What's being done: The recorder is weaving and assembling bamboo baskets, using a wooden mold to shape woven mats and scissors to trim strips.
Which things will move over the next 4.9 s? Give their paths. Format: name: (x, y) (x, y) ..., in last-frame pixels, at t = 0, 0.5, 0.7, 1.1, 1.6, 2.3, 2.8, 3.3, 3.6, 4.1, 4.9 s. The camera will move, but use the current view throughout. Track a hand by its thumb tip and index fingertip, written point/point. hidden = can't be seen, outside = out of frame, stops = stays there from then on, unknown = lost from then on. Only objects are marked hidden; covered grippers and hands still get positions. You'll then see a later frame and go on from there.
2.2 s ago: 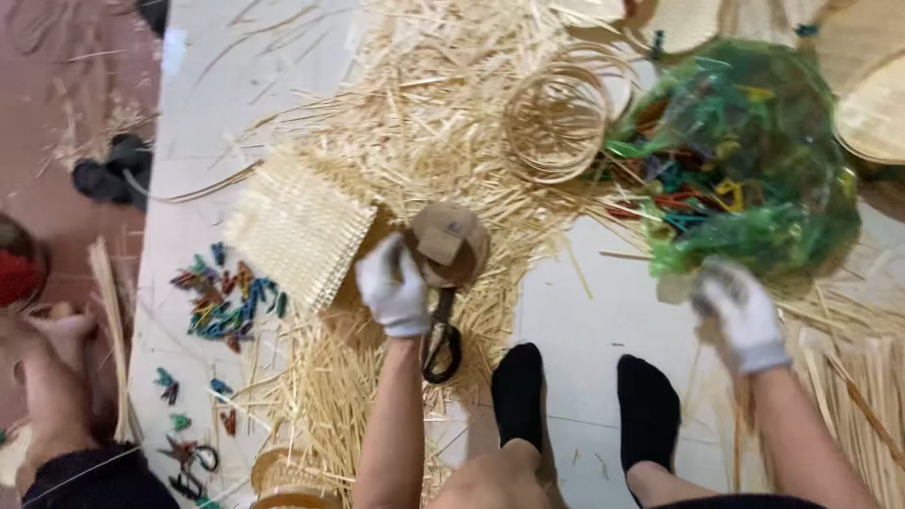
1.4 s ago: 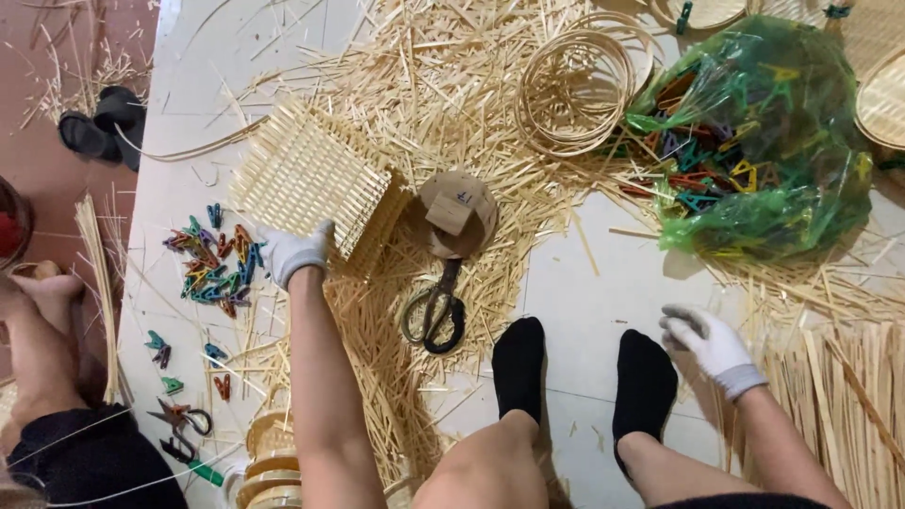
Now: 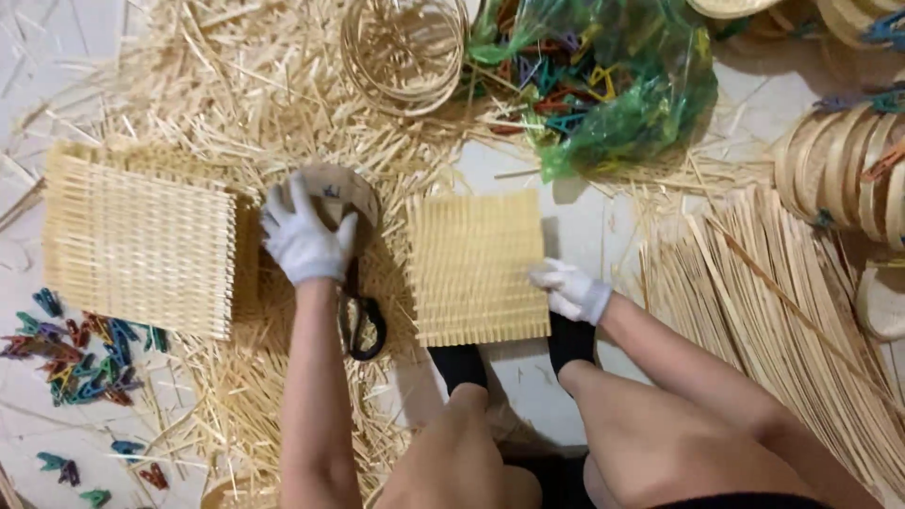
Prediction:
square woven bamboo mat: (478, 269) (480, 269) (478, 266) (480, 272) (479, 275) (489, 273) (469, 261) (484, 251) stops
round wooden mold with block handle: (334, 208) (487, 276) (487, 272) (488, 275) (488, 277) (493, 279) hidden hidden hidden hidden hidden
left hand: (355, 217)/(293, 170) (498, 304)/(465, 246) (496, 301)/(468, 247) (497, 302)/(472, 247) (497, 306)/(475, 249) (495, 302)/(471, 250) (334, 253)/(318, 234) (488, 293)/(488, 256) (493, 297)/(485, 257) (453, 322)/(443, 319) (400, 314)/(398, 308)
right hand: (535, 272)/(523, 258) (534, 265)/(529, 262) (530, 268)/(529, 262) (531, 271)/(529, 264) (533, 275)/(531, 267) (527, 262)/(512, 262) (526, 262)/(502, 251) (543, 263)/(509, 264) (495, 307)/(470, 220) (496, 313)/(469, 213) (498, 318)/(470, 215)

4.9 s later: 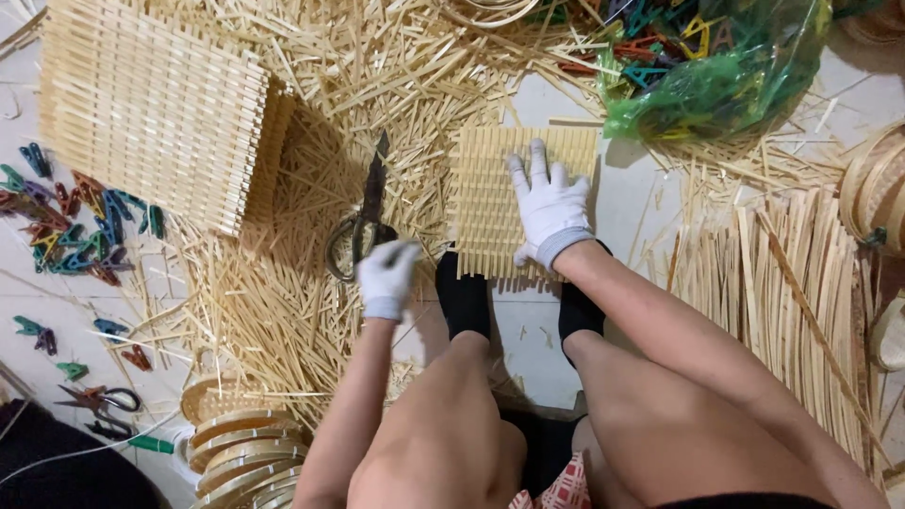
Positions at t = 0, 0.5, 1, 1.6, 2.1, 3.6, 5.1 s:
left hand: (413, 248)/(410, 242) (469, 248)/(458, 238) (472, 241)/(461, 236) (455, 250)/(446, 245) (466, 242)/(456, 239) (453, 250)/(453, 251) (516, 205)/(496, 137)
right hand: (520, 271)/(514, 155) (518, 268)/(513, 155) (518, 269)/(513, 155) (520, 268)/(513, 156) (521, 267)/(513, 156) (518, 267)/(514, 153) (542, 220)/(556, 136)

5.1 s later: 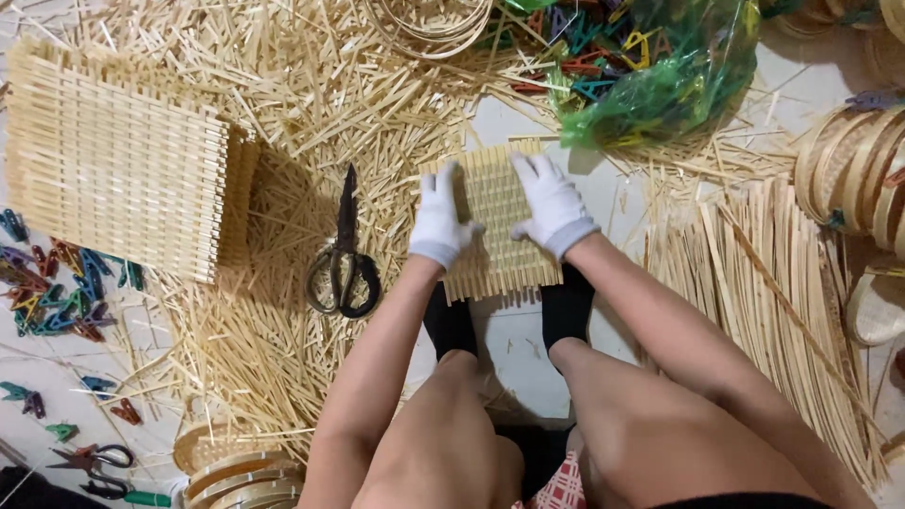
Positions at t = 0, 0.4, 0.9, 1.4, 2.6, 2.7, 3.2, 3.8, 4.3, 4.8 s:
left hand: (482, 225)/(454, 162) (474, 201)/(456, 157) (472, 198)/(453, 164) (461, 279)/(475, 211) (460, 270)/(478, 215) (459, 270)/(477, 215) (509, 280)/(498, 215) (484, 261)/(502, 226) (507, 278)/(496, 222) (459, 225)/(427, 209)
right hand: (509, 236)/(512, 155) (515, 236)/(502, 144) (513, 231)/(504, 149) (515, 266)/(499, 204) (526, 272)/(501, 209) (525, 267)/(501, 207) (503, 279)/(509, 201) (483, 208)/(478, 158) (474, 208)/(480, 163) (513, 229)/(548, 201)

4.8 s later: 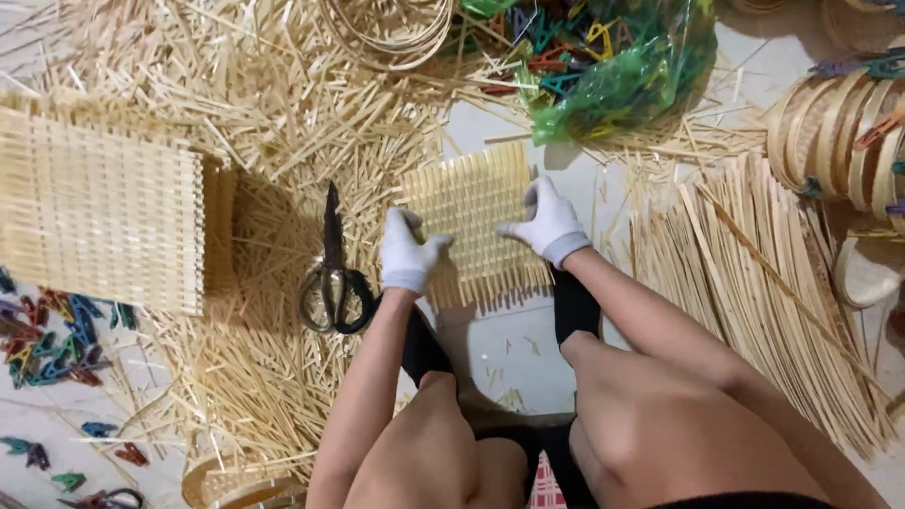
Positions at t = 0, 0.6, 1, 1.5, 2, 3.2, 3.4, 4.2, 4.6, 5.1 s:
square woven bamboo mat: (474, 229) (478, 222) (478, 214) (475, 218) (471, 219) (475, 209) (475, 209) (473, 210) (472, 217) (474, 240)
thin bamboo ring: hidden hidden hidden outside (306, 108) (468, 224) (472, 219) (474, 209) (473, 214) (474, 236)
thin bamboo ring: hidden hidden hidden outside (398, 97) stops
left hand: (446, 236)/(413, 223) (448, 231)/(419, 221) (403, 137)/(402, 112) (351, 62)/(361, 43) (322, 162)/(326, 153) (417, 219)/(409, 209) (426, 226)/(415, 212) (424, 219)/(413, 205) (426, 226)/(414, 194) (430, 247)/(419, 218)
right hand: (500, 234)/(532, 203) (502, 228)/(509, 205) (493, 238)/(466, 230) (496, 238)/(467, 230) (495, 244)/(465, 231) (526, 212)/(521, 196) (520, 198)/(527, 181) (515, 189)/(518, 170) (514, 195)/(517, 178) (516, 217)/(519, 199)

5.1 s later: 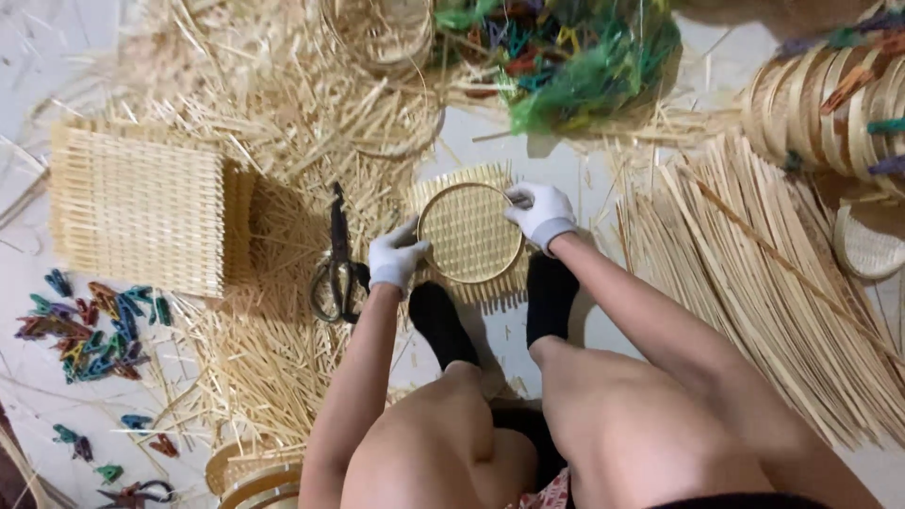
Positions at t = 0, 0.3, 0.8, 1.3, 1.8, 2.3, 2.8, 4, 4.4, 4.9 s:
square woven bamboo mat: (468, 235) (469, 242) (466, 248) (478, 252) (475, 249) (472, 248) (471, 249) (477, 241) (477, 260) (478, 261)
thin bamboo ring: (470, 233) (471, 242) (466, 247) (479, 249) (476, 246) (473, 244) (472, 246) (479, 245) (479, 265) (480, 261)
left hand: (428, 244)/(418, 218) (432, 256)/(419, 228) (428, 259)/(416, 234) (437, 224)/(445, 204) (441, 210)/(442, 204) (440, 208)/(443, 202) (434, 209)/(432, 199) (439, 224)/(440, 228) (452, 234)/(434, 213) (451, 227)/(453, 219)
right hand: (508, 212)/(510, 196) (512, 220)/(512, 204) (504, 214)/(505, 200) (486, 201)/(475, 193) (461, 188)/(468, 185) (457, 187)/(467, 197) (457, 192)/(468, 201) (505, 194)/(514, 208) (490, 220)/(493, 199) (479, 223)/(468, 213)

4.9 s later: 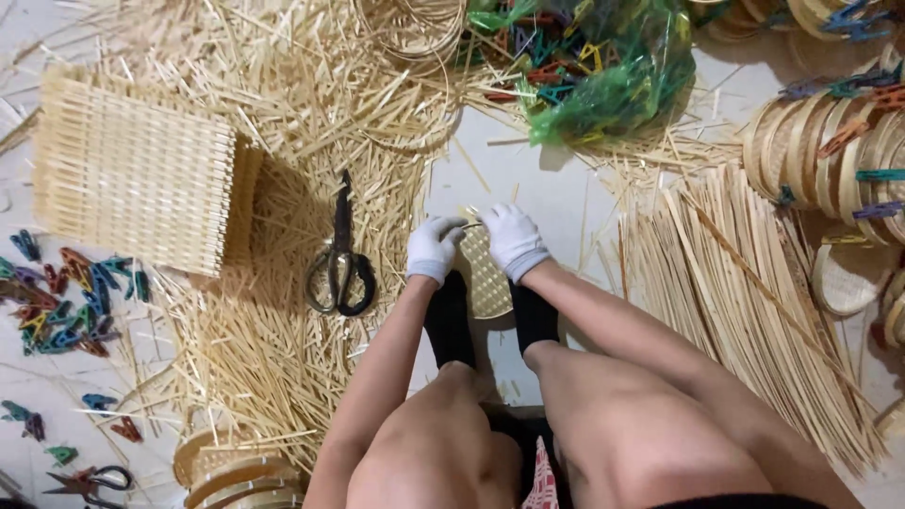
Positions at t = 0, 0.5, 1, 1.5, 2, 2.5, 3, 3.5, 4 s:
square woven bamboo mat: (485, 269) (484, 274) (483, 273) (485, 225) (474, 183) (477, 186) (486, 207) (482, 210) (474, 221)
round wooden mold with block handle: hidden hidden hidden hidden hidden hidden (484, 184) (480, 186) (472, 216)
thin bamboo ring: (485, 269) (484, 274) (483, 273) (485, 225) (473, 191) (477, 194) (486, 209) (482, 212) (474, 221)
left hand: (459, 233)/(462, 224) (459, 230)/(462, 224) (441, 245)/(441, 246) (425, 236)/(419, 221) (454, 216)/(457, 188) (454, 219)/(456, 195) (450, 228)/(446, 212) (440, 231)/(442, 217) (466, 270)/(460, 263)
right hand: (488, 231)/(478, 219) (467, 217)/(474, 225) (468, 215)/(474, 227) (513, 168)/(511, 180) (490, 198)/(486, 171) (489, 191)/(487, 181) (517, 200)/(517, 184) (508, 213)/(513, 190) (516, 253)/(496, 230)

